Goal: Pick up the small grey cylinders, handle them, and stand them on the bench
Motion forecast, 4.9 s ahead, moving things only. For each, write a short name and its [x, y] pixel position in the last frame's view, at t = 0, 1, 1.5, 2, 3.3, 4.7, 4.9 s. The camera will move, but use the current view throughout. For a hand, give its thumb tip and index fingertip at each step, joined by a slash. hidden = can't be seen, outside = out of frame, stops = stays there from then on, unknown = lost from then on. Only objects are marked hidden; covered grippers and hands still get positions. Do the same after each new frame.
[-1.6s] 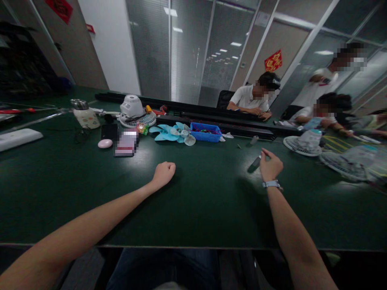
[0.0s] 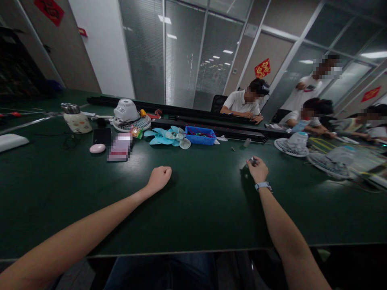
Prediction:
small grey metal cylinder: [253, 163] [187, 176] [185, 178] [256, 162] stops
left hand: [237, 166]/[234, 173] [256, 165]/[256, 165] [249, 172]/[249, 168] [244, 163]/[245, 164] [238, 161]/[241, 161] stops
right hand: [319, 155]/[325, 151] [252, 181]/[253, 169] [253, 181]/[254, 168] [320, 155]/[326, 152] [266, 165]/[263, 163] [322, 157]/[334, 150] [318, 155]/[332, 149]

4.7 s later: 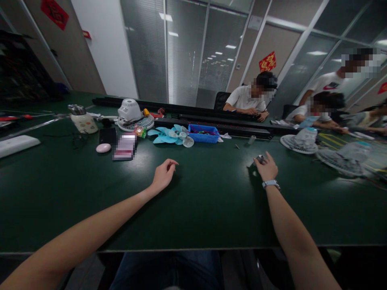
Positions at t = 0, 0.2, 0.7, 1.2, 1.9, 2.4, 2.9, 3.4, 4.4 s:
small grey metal cylinder: [260, 160] [258, 159] [192, 176] [191, 176] [240, 152] [260, 159] stops
left hand: [242, 160]/[246, 159] [242, 160]/[246, 160] [259, 171]/[260, 166] [256, 163]/[257, 161] [246, 162]/[251, 160] [242, 163]/[245, 169] [242, 164]/[240, 173] stops
right hand: [327, 154]/[340, 147] [323, 152]/[337, 145] [258, 180]/[264, 153] [257, 181]/[263, 155] [305, 150]/[318, 138] [326, 152]/[346, 144] [256, 186]/[247, 175] [271, 169]/[261, 167] [338, 150]/[335, 147]

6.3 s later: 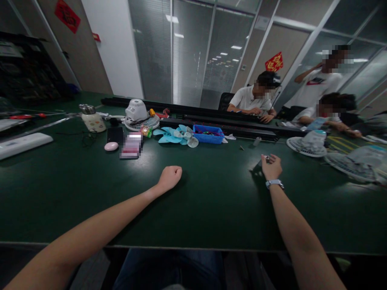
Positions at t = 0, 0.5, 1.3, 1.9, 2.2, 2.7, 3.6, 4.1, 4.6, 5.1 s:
small grey metal cylinder: [266, 160] [229, 158] [194, 178] [188, 181] [194, 179] [203, 176] [264, 162] stops
left hand: [247, 166]/[244, 173] [245, 165]/[243, 172] [261, 168]/[262, 167] [253, 171]/[254, 169] [250, 163]/[252, 161] [247, 160]/[250, 162] stops
right hand: [334, 151]/[343, 149] [293, 156]/[295, 150] [258, 184]/[258, 172] [257, 185]/[258, 172] [262, 176]/[262, 170] [270, 168]/[265, 168] [334, 156]/[343, 154] [254, 182]/[246, 172] [261, 173]/[256, 171] [341, 152]/[339, 148]

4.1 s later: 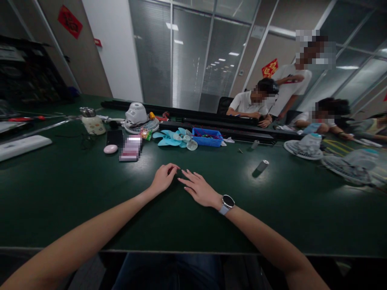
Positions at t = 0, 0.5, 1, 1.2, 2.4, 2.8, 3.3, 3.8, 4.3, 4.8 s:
small grey metal cylinder: [263, 166] [263, 166] [263, 166] [263, 166] [209, 168] [196, 177] [196, 176] [209, 167] [263, 165] [260, 167]
left hand: [244, 163]/[247, 164] [244, 163]/[247, 165] [244, 163]/[247, 165] [245, 163]/[247, 165] [247, 163]/[250, 165] [263, 174]/[265, 169] [256, 163]/[256, 162] [255, 169]/[256, 163] [250, 164]/[252, 166] [246, 161]/[247, 162]
right hand: [253, 185]/[245, 175] [260, 176]/[255, 174] [338, 155]/[337, 151] [338, 156]/[336, 152] [274, 167]/[276, 156] [258, 182]/[262, 173] [258, 183]/[262, 173] [273, 168]/[275, 160] [331, 160]/[338, 160] [254, 183]/[250, 170]

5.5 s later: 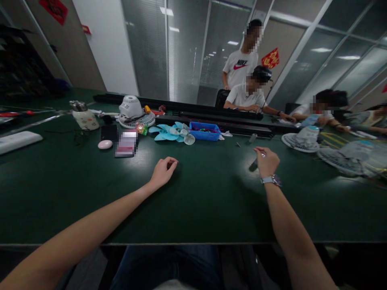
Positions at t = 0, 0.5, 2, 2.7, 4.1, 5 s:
small grey metal cylinder: [256, 162] [256, 162] [200, 166] [192, 177] [254, 159] [254, 159]
left hand: [245, 157]/[246, 158] [245, 158]/[246, 159] [248, 159]/[249, 158] [262, 169]/[262, 167] [241, 155]/[244, 154] [242, 157]/[244, 155]
right hand: [328, 143]/[327, 142] [337, 148]/[335, 147] [266, 165]/[267, 155] [257, 181]/[257, 171] [322, 149]/[338, 145] [256, 175]/[246, 172]

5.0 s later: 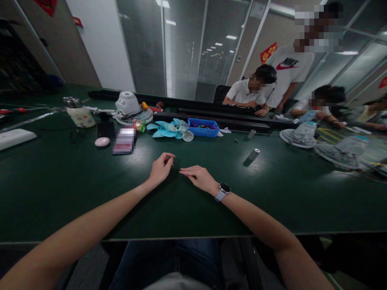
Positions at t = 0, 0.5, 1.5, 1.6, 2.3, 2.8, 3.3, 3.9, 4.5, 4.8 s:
small grey metal cylinder: [254, 155] [254, 155] [254, 155] [254, 155] [254, 155] [255, 155] [193, 165] [188, 170] [193, 167] [245, 150]
left hand: [240, 153]/[242, 152] [240, 153]/[242, 152] [240, 155]/[242, 152] [240, 155]/[242, 152] [241, 155]/[242, 153] [242, 155]/[243, 152] [250, 158]/[252, 153] [256, 161]/[257, 160] [250, 161]/[252, 157] [241, 155]/[248, 153]
right hand: [255, 171]/[245, 168] [264, 165]/[255, 163] [332, 142]/[332, 137] [332, 143]/[332, 137] [331, 143]/[331, 139] [321, 146]/[326, 147] [256, 167]/[255, 157] [252, 175]/[253, 166] [260, 166]/[260, 157] [309, 141]/[314, 138]

